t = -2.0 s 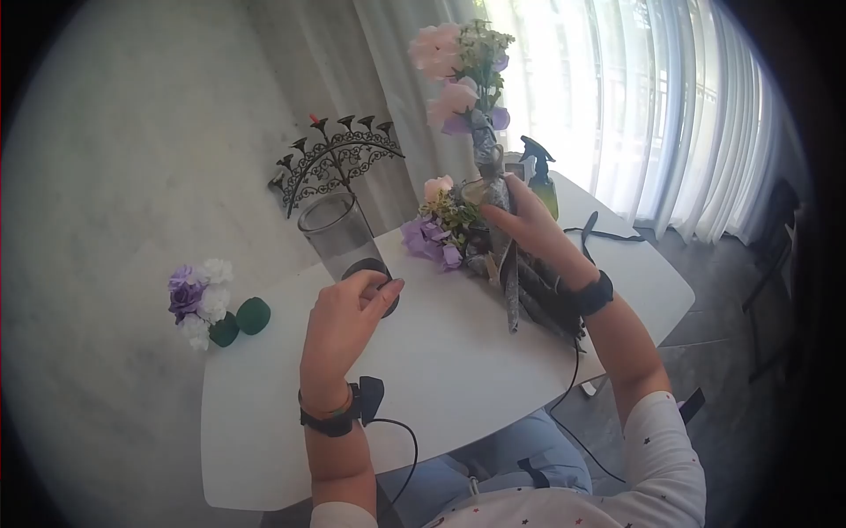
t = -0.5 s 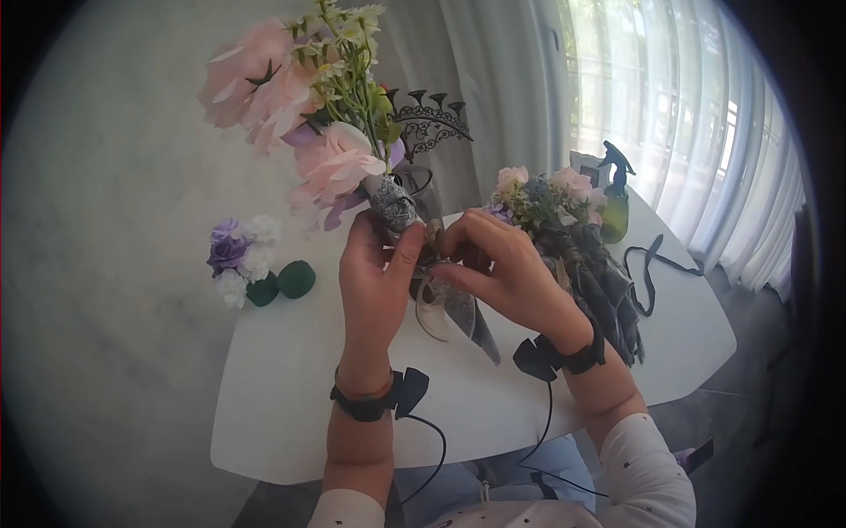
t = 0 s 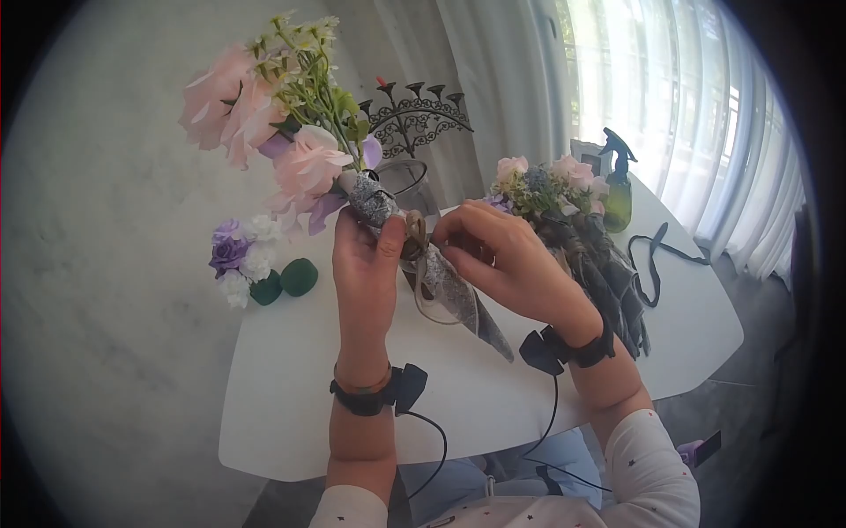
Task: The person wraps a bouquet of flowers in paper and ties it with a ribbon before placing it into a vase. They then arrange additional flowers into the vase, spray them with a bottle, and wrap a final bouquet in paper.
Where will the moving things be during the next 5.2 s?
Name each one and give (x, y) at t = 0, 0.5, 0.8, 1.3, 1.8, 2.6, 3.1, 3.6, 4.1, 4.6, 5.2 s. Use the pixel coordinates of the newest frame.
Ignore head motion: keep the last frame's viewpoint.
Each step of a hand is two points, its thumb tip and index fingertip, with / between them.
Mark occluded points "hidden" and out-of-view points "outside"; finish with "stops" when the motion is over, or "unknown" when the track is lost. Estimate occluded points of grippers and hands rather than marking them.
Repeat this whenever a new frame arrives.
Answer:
pink rose stem: (264, 125) (265, 121) (244, 132) (235, 128) (340, 92) (283, 131) (241, 185) (289, 192) (127, 256) (192, 245) (150, 188)
purple rose stem: (288, 152) (285, 147) (262, 152) (248, 154) (320, 123) (302, 183) (300, 194) (366, 146) (165, 275) (236, 270) (157, 238)
green sprig with small white flowers: (307, 69) (313, 65) (278, 67) (277, 70) (397, 48) (329, 80) (267, 136) (312, 136) (131, 163) (209, 193) (178, 123)
silver wrapping paper: (426, 264) (428, 268) (413, 264) (408, 270) (436, 278) (437, 288) (416, 302) (441, 318) (372, 256) (408, 271) (354, 298)
sheer beige ribbon: (419, 253) (424, 258) (416, 265) (399, 253) (440, 287) (432, 281) (391, 261) (405, 239) (400, 241) (307, 250) (434, 239)
left hand: (389, 216)/(387, 200) (396, 221)/(394, 205) (377, 217)/(372, 203) (371, 223)/(358, 205) (440, 233)/(403, 209) (395, 219)/(381, 208) (310, 223)/(349, 228) (328, 227)/(372, 194) (328, 232)/(317, 223) (250, 242)/(288, 222) (300, 249)/(301, 246)
right hand: (453, 257)/(453, 241) (447, 268)/(456, 252) (461, 283)/(464, 273) (457, 289)/(472, 259) (468, 307)/(472, 284) (467, 336)/(448, 287) (494, 259)/(481, 183) (476, 250)/(469, 270) (521, 255)/(495, 284) (453, 270)/(439, 282) (626, 213)/(589, 220)

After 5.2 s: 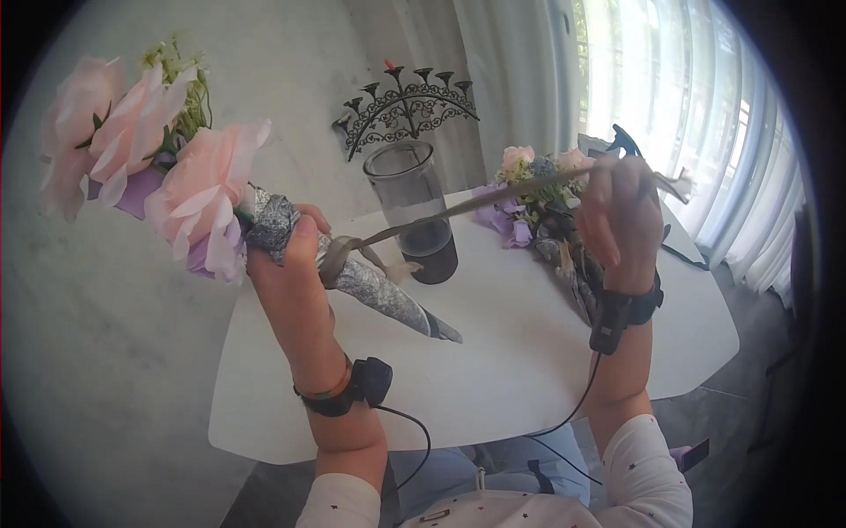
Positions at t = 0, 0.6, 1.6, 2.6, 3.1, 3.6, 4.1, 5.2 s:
pink rose stem: (148, 152) (225, 121) (146, 169) (118, 193) (106, 239) (198, 144) (166, 188) (325, 81)
purple rose stem: (152, 205) (186, 163) (134, 223) (108, 253) (140, 288) (140, 199) (136, 260) (253, 117)
green sprig with small white flowers: (182, 86) (270, 17) (174, 134) (140, 159) (113, 183) (204, 80) (161, 103) (304, 85)
silver wrapping paper: (354, 275) (407, 283) (347, 255) (329, 245) (318, 278) (358, 282) (340, 295) (381, 316)
sheer beige ribbon: (443, 215) (426, 277) (388, 228) (413, 245) (458, 303) (498, 303) (486, 361) (656, 265)
left hand: (301, 221)/(302, 218) (373, 231)/(372, 227) (278, 204)/(284, 206) (247, 209)/(257, 205) (200, 238)/(232, 242) (292, 218)/(283, 211) (274, 235)/(255, 206) (372, 215)/(356, 206)
right hand: (640, 203)/(603, 206) (447, 267)/(443, 228) (504, 181)/(494, 186) (501, 206)/(506, 208) (568, 169)/(575, 173) (480, 259)/(495, 236) (472, 338)/(471, 330) (615, 201)/(609, 185)

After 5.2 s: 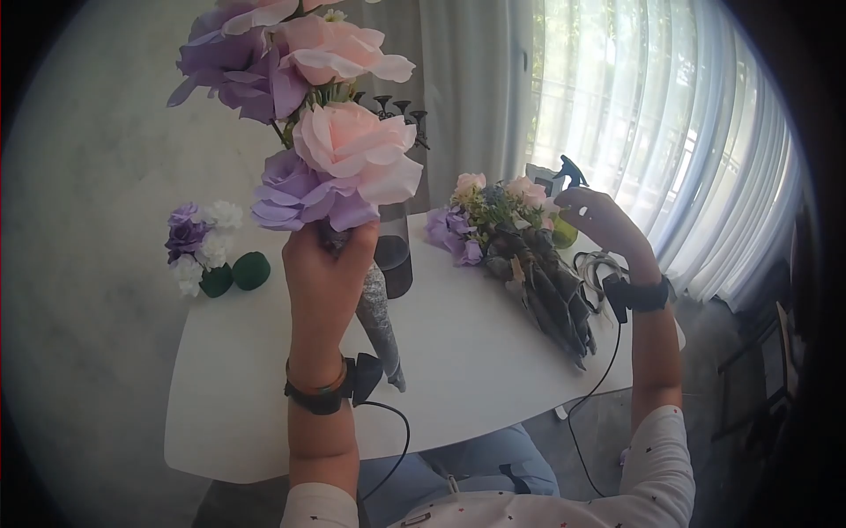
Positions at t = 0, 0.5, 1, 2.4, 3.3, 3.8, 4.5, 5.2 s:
pink rose stem: (344, 92) (259, 75) (402, 59) (390, 54) (459, 60) (485, 78) (432, 72) (456, 69)
purple rose stem: (271, 112) (207, 126) (400, 47) (335, 71) (431, 65) (472, 85) (496, 116) (448, 115)
green sprig with small white flowers: (324, 92) (245, 103) (323, 17) (333, 91) (385, 57) (418, 51) (482, 72) (500, 71)
silver wrapping paper: (373, 310) (371, 247) (477, 195) (451, 238) (465, 217) (459, 216) (470, 204) (495, 224)
left hand: (371, 216)/(352, 209) (328, 199)/(314, 194) (400, 235)/(383, 186) (375, 203)/(360, 193) (337, 209)/(334, 203) (337, 221)/(315, 218) (354, 201)/(336, 204) (341, 202)/(349, 204)
right hand: (564, 218)/(559, 205) (352, 281)/(360, 245) (431, 216)/(390, 208) (383, 228)/(378, 205) (440, 179)/(431, 176) (447, 179)/(461, 166) (449, 175)/(459, 166) (465, 169)/(466, 155)

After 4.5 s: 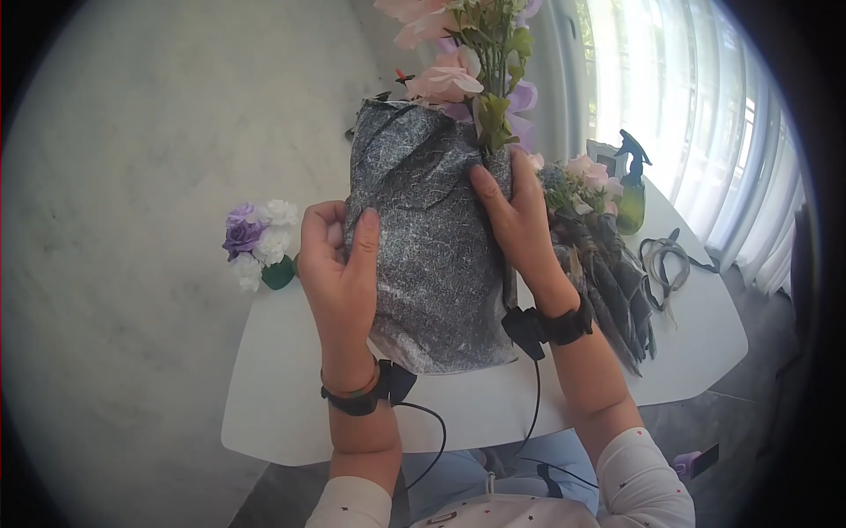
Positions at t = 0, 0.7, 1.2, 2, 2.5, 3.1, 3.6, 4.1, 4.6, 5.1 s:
pink rose stem: (439, 55) (469, 47) (501, 78) (583, 98) (623, 61) (604, 63) (587, 63) (579, 71) (605, 39) (602, 52)
purple rose stem: (522, 95) (471, 101) (452, 116) (534, 128) (579, 87) (551, 102) (532, 111) (528, 80) (539, 37) (400, 38)
green sprig with small white flowers: (496, 46) (520, 42) (446, 76) (526, 86) (552, 30) (522, 43) (497, 55) (588, 30) (556, 38) (425, 21)
silver wrapping paper: (430, 238) (444, 250) (370, 281) (387, 280) (296, 335) (291, 374) (297, 378) (282, 379) stops
left hand: (369, 209)/(357, 210) (356, 211)/(371, 209) (266, 236)/(277, 246) (265, 234)/(267, 246) (234, 312)/(238, 319) (260, 399)/(255, 359) (298, 373)/(310, 342) (389, 271)/(380, 266) (496, 214)/(509, 244) (419, 206)/(434, 221)
right hand: (480, 168)/(495, 155) (496, 160)/(499, 142) (471, 192)/(475, 174) (540, 194)/(538, 174) (576, 158)/(570, 138) (554, 174)/(543, 150) (547, 185)/(536, 156) (516, 178)/(510, 162) (541, 149)/(531, 146) (537, 148)/(522, 159)

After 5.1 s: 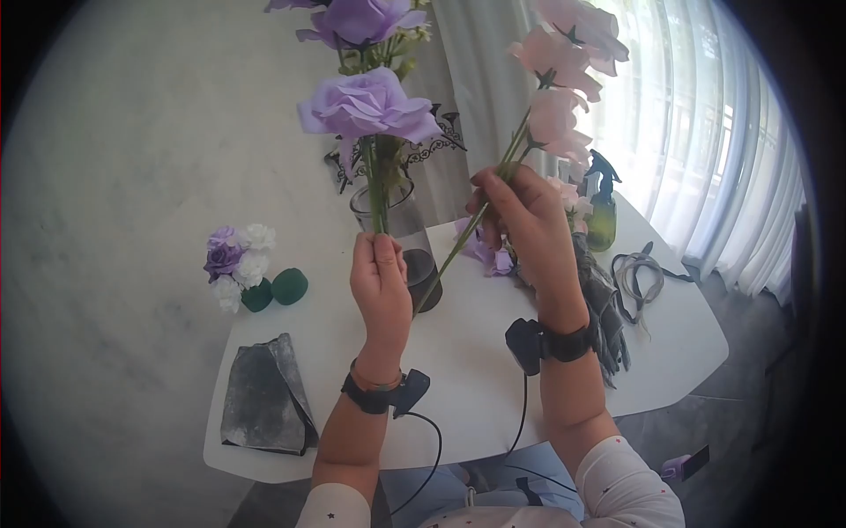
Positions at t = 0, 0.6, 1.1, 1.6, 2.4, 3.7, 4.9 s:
pink rose stem: (560, 77) (474, 14) (348, 115) (330, 154) (296, 172) stops
purple rose stem: (366, 73) (148, 153) (147, 179) (155, 152) (308, 81) (263, 113) (392, 74)
green sprig with small white flowers: (390, 55) (255, 119) (266, 128) (277, 108) (431, 16) (397, 113) (394, 123)
left hand: (383, 235)/(397, 248) (219, 265)/(250, 278) (212, 264)/(243, 275) (220, 259)/(249, 267) (327, 234)/(340, 238) (330, 221)/(339, 221) (370, 229)/(380, 233)
right hand: (492, 176)/(480, 188) (405, 106)/(401, 109) (367, 200)/(377, 194) (361, 219)/(372, 216) (332, 133)/(340, 137) (379, 189)/(392, 180) (392, 149)/(368, 142)

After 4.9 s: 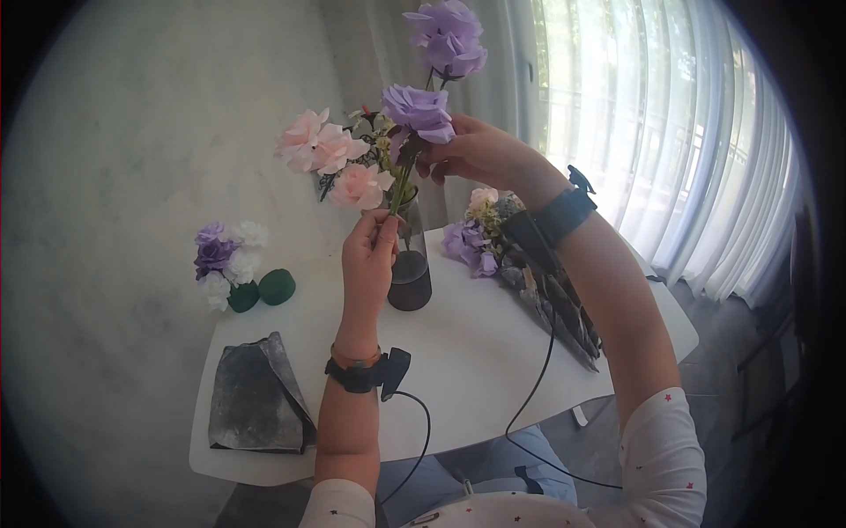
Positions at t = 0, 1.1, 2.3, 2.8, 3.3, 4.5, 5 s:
pink rose stem: (333, 156) (359, 131) (360, 104) (377, 112) (413, 128) stops
purple rose stem: (430, 86) (444, 63) (386, 142) (388, 134) (350, 149) (362, 148) (362, 148)
wrapped pink flower bouquet: (549, 243) (549, 243) (549, 243) (549, 243) (549, 243) (560, 254) (566, 230)
left hand: (393, 219)/(400, 224) (383, 176)/(370, 167) (340, 177)/(357, 171) (381, 191)/(361, 171) (354, 202)/(353, 182) (416, 211)/(409, 188) (498, 242)/(506, 233)
right hand: (426, 149)/(402, 141) (432, 88)/(433, 86) (375, 175)/(380, 162) (386, 174)/(397, 161) (383, 188)/(374, 177) (562, 252)/(572, 252) (560, 246)/(572, 237)

